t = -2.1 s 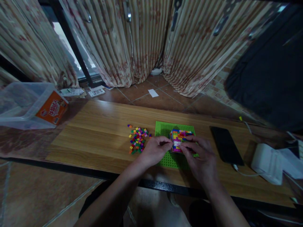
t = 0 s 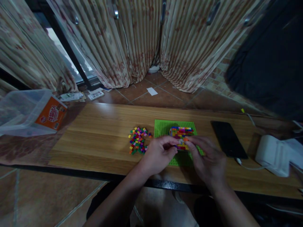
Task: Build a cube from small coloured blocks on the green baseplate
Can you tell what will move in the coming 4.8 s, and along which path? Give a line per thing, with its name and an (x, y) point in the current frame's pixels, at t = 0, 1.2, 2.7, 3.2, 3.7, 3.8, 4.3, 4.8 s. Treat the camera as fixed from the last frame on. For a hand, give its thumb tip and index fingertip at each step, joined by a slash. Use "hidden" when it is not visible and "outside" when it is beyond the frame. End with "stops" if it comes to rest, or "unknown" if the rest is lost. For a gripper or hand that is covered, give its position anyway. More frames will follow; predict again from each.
small orange block: hidden hidden (147, 146) (184, 143) (181, 141) (181, 142) (184, 140) (184, 140)
left hand: (176, 148)/(179, 145) (145, 135)/(148, 135) (132, 131)/(137, 132) (137, 130)/(141, 131) (138, 130)/(141, 132) (138, 130)/(141, 132) (138, 131)/(142, 132) (141, 133)/(145, 134)
right hand: (187, 144)/(183, 141) (187, 141)/(185, 142) (149, 148)/(146, 148) (186, 145)/(185, 145) (182, 144)/(181, 142) (183, 144)/(182, 142) (186, 142)/(185, 139) (186, 141)/(185, 138)

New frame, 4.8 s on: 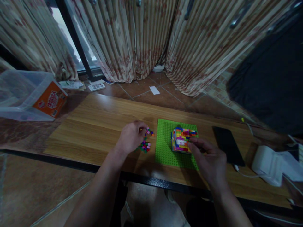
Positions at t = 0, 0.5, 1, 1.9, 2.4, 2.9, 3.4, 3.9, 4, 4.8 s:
left hand: (144, 130)/(149, 131) (153, 135)/(155, 138) (159, 135)/(162, 137) (174, 140)/(177, 136) (170, 138)/(173, 137) (167, 136)/(170, 136) (159, 130)/(162, 130) (153, 127)/(156, 126) (153, 127)/(156, 125) (137, 121)/(141, 120)
right hand: (190, 143)/(189, 140) (188, 142)/(188, 140) (188, 142)/(188, 139) (193, 146)/(191, 144) (190, 146)/(188, 145) (190, 145)/(189, 145) (192, 143)/(191, 145) (191, 143)/(190, 145) (191, 143)/(189, 145) (144, 152)/(144, 148)

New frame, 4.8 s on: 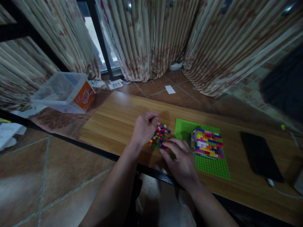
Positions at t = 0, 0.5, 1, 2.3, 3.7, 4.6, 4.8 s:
left hand: (157, 118)/(161, 117) (151, 122)/(156, 125) (154, 124)/(158, 128) (170, 132)/(164, 141) (152, 121)/(154, 122) (154, 116)/(155, 119) (155, 116)/(155, 121)
right hand: (163, 149)/(162, 145) (165, 142)/(164, 141) (166, 140)/(167, 137) (168, 138)/(167, 137) (152, 143)/(153, 143) (164, 136)/(162, 135) (165, 138)/(164, 139)

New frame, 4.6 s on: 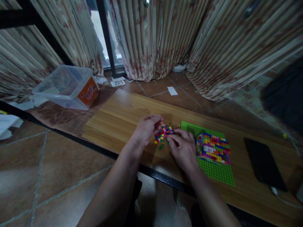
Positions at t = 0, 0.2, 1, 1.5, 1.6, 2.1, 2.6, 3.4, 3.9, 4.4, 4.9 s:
small orange block: hidden hidden hidden (170, 132) (170, 132) (174, 132) (235, 151) (222, 149) stops
left hand: (162, 117)/(163, 121) (163, 118)/(163, 122) (162, 122)/(159, 130) (171, 129)/(168, 137) (172, 128)/(168, 137) (175, 130)/(169, 138) (169, 133)/(167, 139) (171, 130)/(169, 136) (171, 130)/(169, 135) (173, 131)/(171, 136) (188, 129)/(189, 136)
right hand: (170, 138)/(168, 137) (171, 140)/(169, 141) (168, 137)/(166, 137) (172, 136)/(170, 134) (173, 135)/(170, 134) (176, 135)/(171, 135) (236, 153)/(233, 152) (224, 150)/(220, 148) (225, 150)/(224, 147) (224, 149)/(226, 150) (224, 148)/(225, 150)

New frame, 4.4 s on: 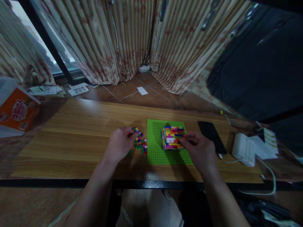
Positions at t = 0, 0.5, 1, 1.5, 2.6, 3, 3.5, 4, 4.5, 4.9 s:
handful of orange blocks: hidden hidden (159, 138) (157, 144) hidden hidden hidden (109, 127) (103, 129) hidden
left hand: (137, 134)/(137, 139) (147, 129)/(150, 136) (155, 129)/(165, 134) (159, 137)/(165, 137) (156, 133)/(158, 134) (151, 131)/(153, 132) (148, 130)/(150, 130) (105, 118)/(112, 118) (104, 118)/(108, 119) (112, 120)/(113, 122)
right hand: (180, 138)/(183, 138) (180, 138)/(182, 139) (164, 144)/(161, 139) (163, 145)/(159, 146) (180, 141)/(179, 140) (180, 141)/(180, 140) (179, 141)/(181, 139) (150, 146)/(147, 146) (136, 135)/(134, 136) (137, 135)/(137, 138)

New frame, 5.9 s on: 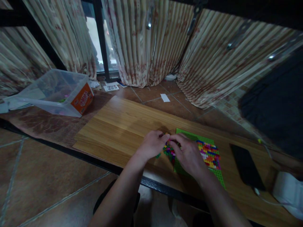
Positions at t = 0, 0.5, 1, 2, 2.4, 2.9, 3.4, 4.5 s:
small orange block: hidden hidden hidden (200, 149) (225, 163) (216, 156) (215, 156) (219, 155)
left hand: (170, 135)/(167, 145) (159, 125)/(159, 132) (148, 121)/(151, 123) (163, 125)/(163, 129) (193, 140)/(189, 146) (200, 146)/(197, 152) stops
right hand: (171, 141)/(167, 141) (171, 143)/(168, 144) (158, 136)/(155, 137) (201, 148)/(202, 147) (225, 161)/(227, 162) (219, 158)/(215, 156) (219, 158)/(215, 156) (225, 157)/(219, 154)

